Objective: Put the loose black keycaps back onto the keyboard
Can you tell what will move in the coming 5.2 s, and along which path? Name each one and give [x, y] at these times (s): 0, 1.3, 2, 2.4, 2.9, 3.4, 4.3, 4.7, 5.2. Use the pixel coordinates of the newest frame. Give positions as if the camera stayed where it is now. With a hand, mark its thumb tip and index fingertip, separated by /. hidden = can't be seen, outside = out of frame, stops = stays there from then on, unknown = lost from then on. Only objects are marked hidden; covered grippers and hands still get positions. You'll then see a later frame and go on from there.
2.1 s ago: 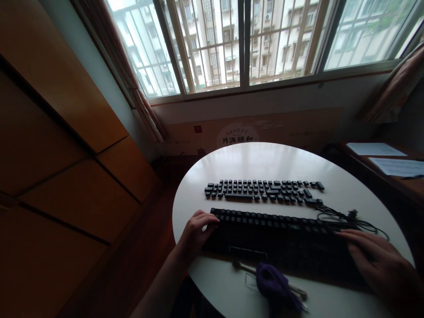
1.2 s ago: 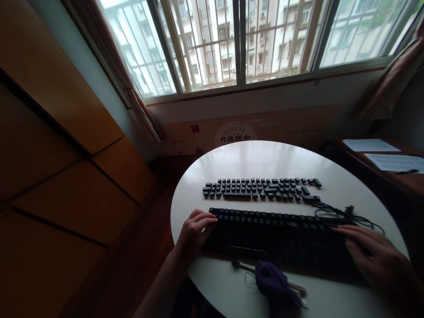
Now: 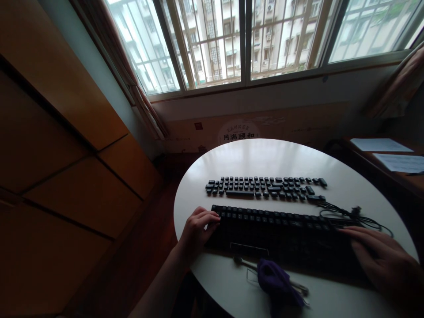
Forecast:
black keycap: [223, 178] [223, 178] [223, 178] [222, 178] [220, 176] [225, 220] stops
left hand: [217, 222]/[220, 222] [213, 222]/[217, 222] [221, 234]/[223, 228] [217, 232]/[218, 235] [202, 216]/[206, 223] [199, 210]/[204, 218] [198, 209]/[203, 215] [200, 208]/[204, 214] [202, 208]/[204, 217]
right hand: [353, 242]/[343, 231] [344, 241]/[334, 230] [223, 176]/[221, 177] [218, 179]/[219, 176] [220, 177]/[218, 177] [228, 223]/[224, 222] [224, 223]/[223, 228] stops

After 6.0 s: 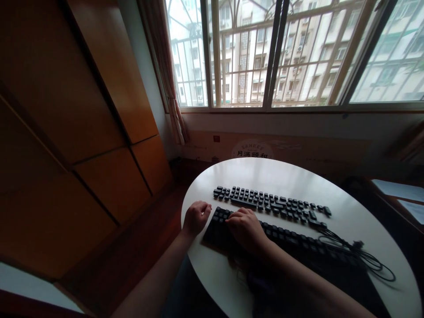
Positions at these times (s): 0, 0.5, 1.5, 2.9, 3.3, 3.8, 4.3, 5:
black keycap: [234, 188] [234, 188] [234, 188] [234, 188] [233, 186] [234, 219] [230, 226] [230, 228]
left hand: [209, 205]/[209, 213] [210, 205]/[210, 213] [211, 206]/[210, 215] [220, 221]/[224, 214] [222, 223]/[223, 215] [220, 214]/[223, 211] [216, 209]/[218, 207] [217, 209]/[218, 208]
right hand: [227, 222]/[228, 229] [227, 222]/[225, 225] [230, 227]/[225, 226] [236, 186]/[233, 186] [234, 186]/[231, 186] [234, 220]/[233, 218] [232, 232]/[229, 230] [231, 231]/[229, 233]

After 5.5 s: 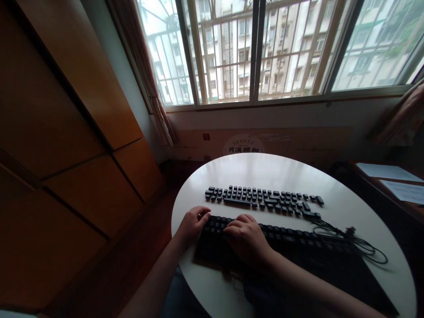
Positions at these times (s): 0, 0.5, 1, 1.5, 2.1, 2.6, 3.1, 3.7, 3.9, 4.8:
left hand: [209, 214]/[211, 213] [209, 214]/[211, 213] [209, 214]/[211, 212] [209, 214]/[211, 212] [209, 216]/[212, 213] [209, 219]/[213, 214] [209, 219]/[212, 214] [210, 226]/[214, 223] [219, 242]/[224, 234] [222, 245]/[225, 235]
right hand: [226, 235]/[224, 237] [226, 234]/[223, 236] [225, 232]/[227, 240] [225, 233]/[228, 241] [230, 233]/[226, 230] [225, 233]/[224, 238] [226, 236]/[224, 239] [246, 221]/[238, 219] [245, 222]/[238, 220] [232, 186]/[230, 186]

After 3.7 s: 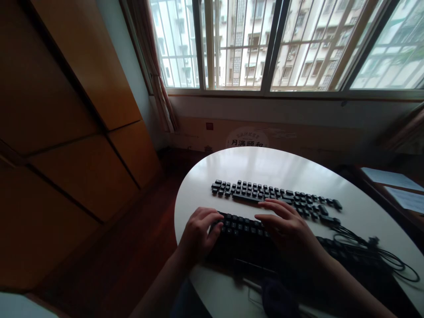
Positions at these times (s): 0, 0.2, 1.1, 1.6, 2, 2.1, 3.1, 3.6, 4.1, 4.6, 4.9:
black keycap: [239, 183] [239, 183] [239, 183] [238, 178] [245, 195] [247, 215] [237, 227] [238, 226] [240, 225] [244, 227] [243, 230]
left hand: [221, 224]/[225, 220] [232, 244]/[238, 235] [234, 246]/[236, 235] [232, 247]/[235, 233] [232, 245]/[238, 233] [233, 245]/[238, 233] [234, 245]/[238, 235] [233, 245]/[238, 235] [235, 247]/[242, 232] stops
right hand: [264, 222]/[254, 219] [262, 222]/[254, 220] [241, 180]/[238, 180] [239, 181]/[235, 179] [246, 199]/[242, 194] [250, 216]/[243, 208] [245, 237]/[235, 225] [246, 236]/[235, 221] [248, 232]/[234, 218] [254, 236]/[242, 225] [248, 236]/[242, 232]

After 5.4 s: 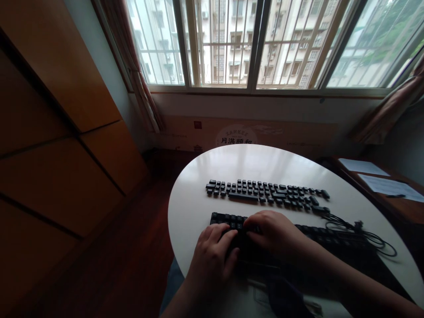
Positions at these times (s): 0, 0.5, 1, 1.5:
left hand: [232, 247]/[237, 232] [233, 248]/[237, 234] [243, 256]/[243, 234] [244, 255]/[244, 235]
right hand: [252, 235]/[245, 233] [247, 238]/[245, 240] [248, 235]/[234, 215] [250, 209]/[245, 205]

